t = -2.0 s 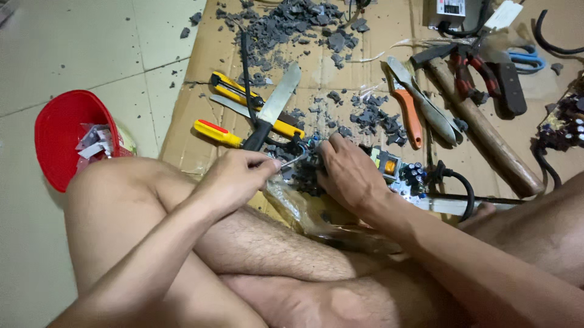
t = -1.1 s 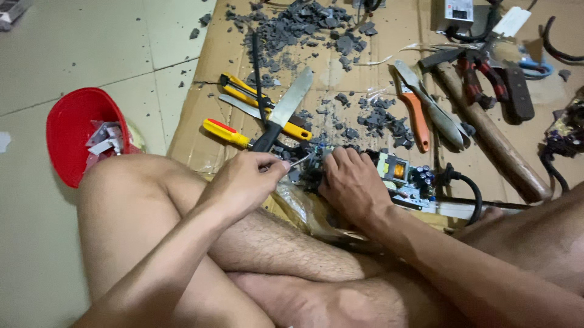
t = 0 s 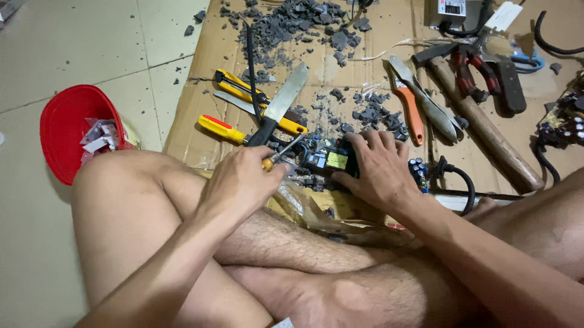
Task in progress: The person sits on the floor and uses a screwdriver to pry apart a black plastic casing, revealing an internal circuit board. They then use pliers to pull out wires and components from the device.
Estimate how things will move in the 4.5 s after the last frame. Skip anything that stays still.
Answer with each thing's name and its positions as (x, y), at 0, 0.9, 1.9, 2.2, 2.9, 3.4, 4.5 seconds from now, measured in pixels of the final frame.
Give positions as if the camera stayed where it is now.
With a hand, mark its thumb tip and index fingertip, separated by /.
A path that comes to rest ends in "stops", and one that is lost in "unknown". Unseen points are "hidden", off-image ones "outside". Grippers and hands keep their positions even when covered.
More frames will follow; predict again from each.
small screwdriver with orange handle: (276, 158) hidden (292, 156) (293, 158) (301, 160) hidden (284, 154)
circuit board in black casing with cables: (362, 166) (361, 169) (359, 165) (358, 166) (360, 164) (354, 154) (361, 157)
left hand: (278, 161)/(272, 159) (305, 148)/(300, 145) (281, 159)/(273, 169) (283, 158)/(270, 163) (295, 149)/(283, 149) (284, 156)/(271, 174) (320, 193)/(304, 201)
right hand: (337, 177)/(349, 137) (336, 182)/(346, 146) (336, 179)/(344, 145) (336, 179)/(344, 144) (338, 183)/(344, 145) (329, 164)/(340, 125) (332, 173)/(345, 137)

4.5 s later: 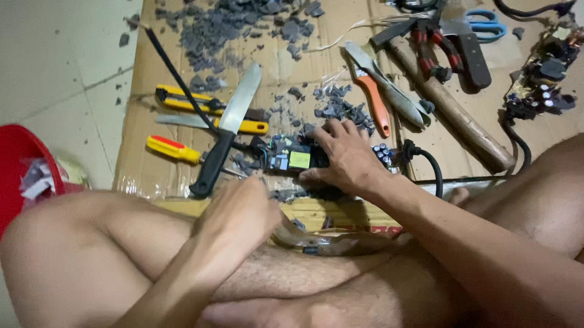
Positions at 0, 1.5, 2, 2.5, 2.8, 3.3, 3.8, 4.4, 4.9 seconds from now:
small screwdriver with orange handle: (239, 177) (229, 173) (253, 171) (251, 178) (251, 182) (235, 183) (242, 162) (245, 176) (261, 219)
circuit board in black casing with cables: (328, 159) (325, 163) (327, 153) (328, 156) (323, 165) (328, 159) (330, 146) (320, 173) (328, 179)
left hand: (283, 214)/(270, 222) (263, 196)/(261, 205) (244, 181)/(247, 184) (245, 176)/(242, 179) (252, 198)/(249, 207) (227, 188)/(236, 188) (231, 173)/(246, 167) (232, 177)/(241, 174) (255, 225)/(258, 226)
right hand: (301, 181)/(310, 139) (298, 179)/(307, 140) (287, 160)/(303, 133) (296, 155)/(309, 131) (295, 146)/(308, 126) (319, 178)/(326, 124) (319, 144)/(325, 135) (321, 168)/(322, 146) (323, 210)/(330, 152)

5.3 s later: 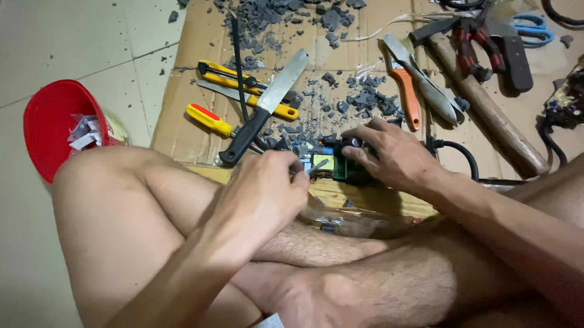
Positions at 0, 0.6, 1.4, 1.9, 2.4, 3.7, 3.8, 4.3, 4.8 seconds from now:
small screwdriver with orange handle: (305, 174) (315, 155) (325, 135) (330, 132) hidden (302, 139) (311, 148) (321, 154) (329, 159)
left hand: (298, 174)/(298, 183) (324, 145)/(316, 143) (320, 123)/(318, 134) (325, 123)/(328, 133) (325, 137)/(308, 133) (302, 152)/(305, 155) (309, 150)/(309, 153) (346, 154)/(336, 154) (348, 157)/(348, 166)
right hand: (344, 153)/(348, 135) (350, 127)/(354, 125) (352, 130)/(354, 127) (350, 130)/(355, 125) (348, 133)/(353, 129) (357, 152)/(360, 141) (356, 144)/(360, 135) (357, 130)/(360, 126) (353, 120)/(351, 122)

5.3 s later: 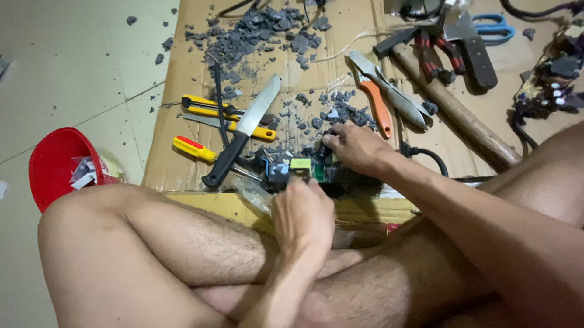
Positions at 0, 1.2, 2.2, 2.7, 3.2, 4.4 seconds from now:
small screwdriver with orange handle: (308, 179) (304, 186) (293, 196) (309, 175) hidden hidden
left hand: (316, 187)/(307, 192) (300, 175)/(315, 180) (295, 200)/(295, 196) (309, 179)/(307, 185) (293, 177)/(308, 190) (292, 163)/(289, 167)
right hand: (329, 133)/(328, 137) (327, 132)/(330, 132) (328, 149)/(335, 138) (346, 192)/(353, 149) (325, 182)/(344, 137) (321, 182)/(350, 153)

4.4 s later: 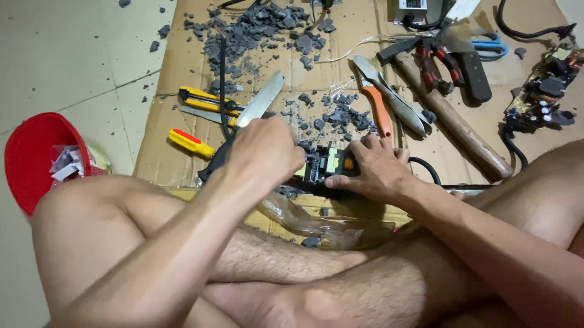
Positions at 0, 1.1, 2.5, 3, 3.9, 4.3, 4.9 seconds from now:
small screwdriver with orange handle: hidden (317, 168) (281, 185) (274, 186) (307, 155) hidden hidden
left hand: (298, 161)/(293, 166) (317, 189)/(308, 175) (284, 194)/(271, 195) (279, 193)/(268, 194) (309, 169)/(303, 173) (309, 142)/(299, 142) (323, 193)/(314, 179)
right hand: (323, 183)/(350, 155) (317, 187)/(347, 159) (309, 160)/(321, 146) (311, 148)/(318, 152) (332, 184)/(343, 153) (330, 186)/(340, 151) (332, 182)/(340, 153)

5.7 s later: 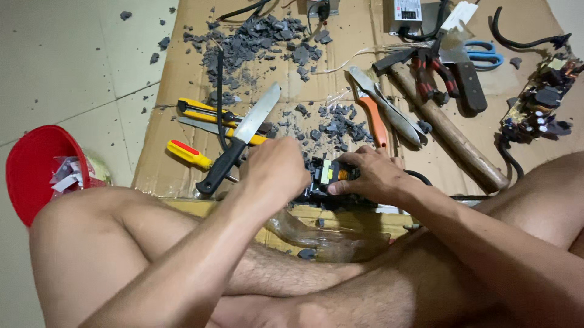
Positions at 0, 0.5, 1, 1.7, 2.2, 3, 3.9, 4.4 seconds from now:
small screwdriver with orange handle: hidden hidden (307, 187) (307, 175) (299, 182) hidden hidden (291, 174)
left hand: (304, 182)/(298, 178) (322, 173)/(326, 181) (318, 196)/(313, 200) (316, 186)/(313, 197) (307, 193)/(309, 209) (305, 202)/(306, 207) (322, 174)/(323, 191) (295, 189)/(287, 202)
right hand: (327, 192)/(337, 162) (337, 191)/(339, 163) (329, 188)/(339, 160) (327, 185)/(340, 157) (327, 186)/(340, 158) (326, 184)/(339, 154) (338, 182)/(343, 156) (325, 182)/(343, 156)

